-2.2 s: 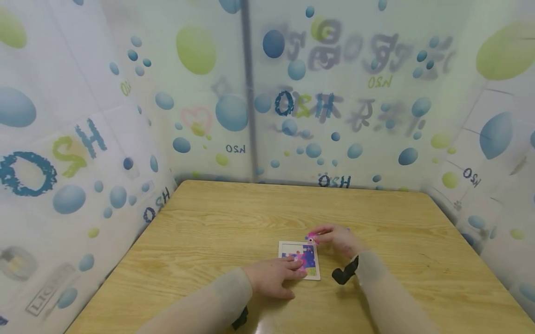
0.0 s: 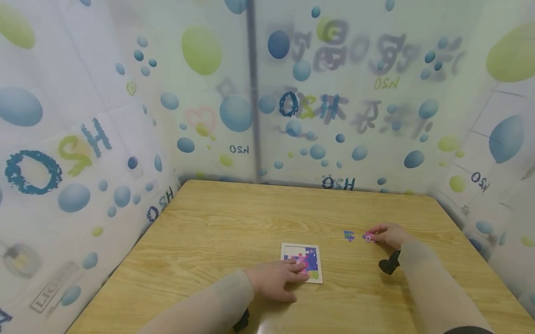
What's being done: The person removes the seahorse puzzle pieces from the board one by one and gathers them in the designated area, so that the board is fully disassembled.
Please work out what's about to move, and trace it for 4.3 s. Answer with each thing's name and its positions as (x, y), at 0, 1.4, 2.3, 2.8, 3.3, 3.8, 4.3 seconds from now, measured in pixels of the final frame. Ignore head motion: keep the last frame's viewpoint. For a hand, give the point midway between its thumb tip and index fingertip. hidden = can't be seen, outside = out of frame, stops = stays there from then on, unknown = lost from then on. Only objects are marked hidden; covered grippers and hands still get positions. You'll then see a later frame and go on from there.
right hand: (366, 236) (302, 250) (303, 255) stops

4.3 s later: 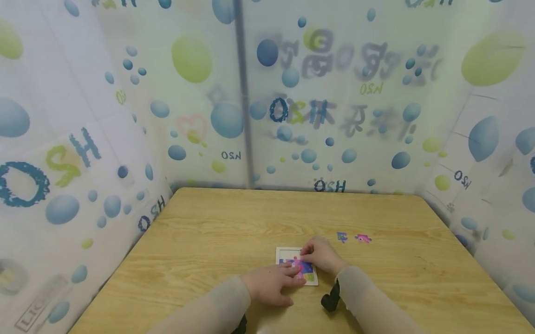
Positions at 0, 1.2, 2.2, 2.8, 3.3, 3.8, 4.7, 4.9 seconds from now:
purple-blue corner puzzle piece with white dots: hidden (305, 252) (305, 252) (305, 252) (306, 252) (309, 247) (355, 235) (366, 233)
right hand: (297, 258) (297, 253) (298, 253) (300, 251) (302, 251) (305, 246) (351, 234) (361, 233)

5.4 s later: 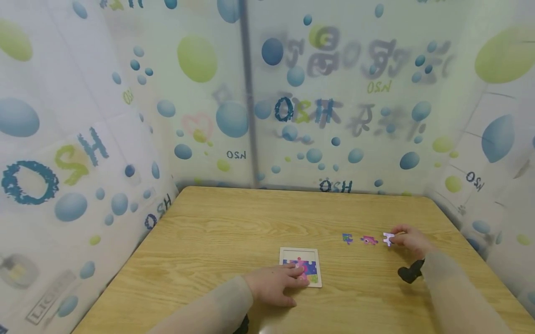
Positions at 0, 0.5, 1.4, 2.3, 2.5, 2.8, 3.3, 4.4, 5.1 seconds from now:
right hand: (386, 239) (386, 239) (357, 230) (294, 253) (292, 257) (292, 259) (292, 260) (291, 260) (282, 263)

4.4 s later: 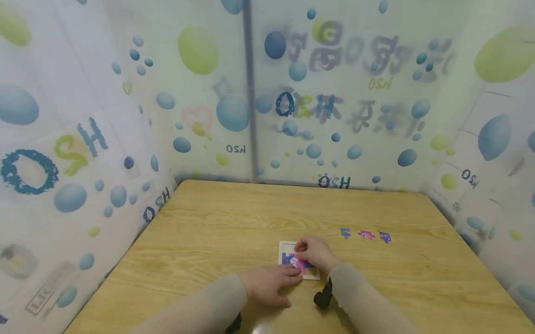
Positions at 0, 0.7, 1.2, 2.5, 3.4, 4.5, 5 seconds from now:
right hand: (291, 254) (282, 256) (282, 257) (280, 259) (281, 256) stops

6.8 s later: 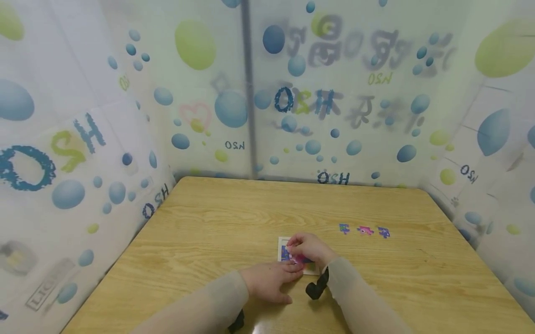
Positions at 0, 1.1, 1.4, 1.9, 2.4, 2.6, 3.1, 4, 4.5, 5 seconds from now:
blue edge puzzle piece with pale pink tip: (286, 251) (309, 241) (326, 238) (347, 242) (351, 245) stops
right hand: (284, 250) (307, 239) (323, 237) (344, 241) (349, 243) (349, 244) (337, 237) (292, 248) stops

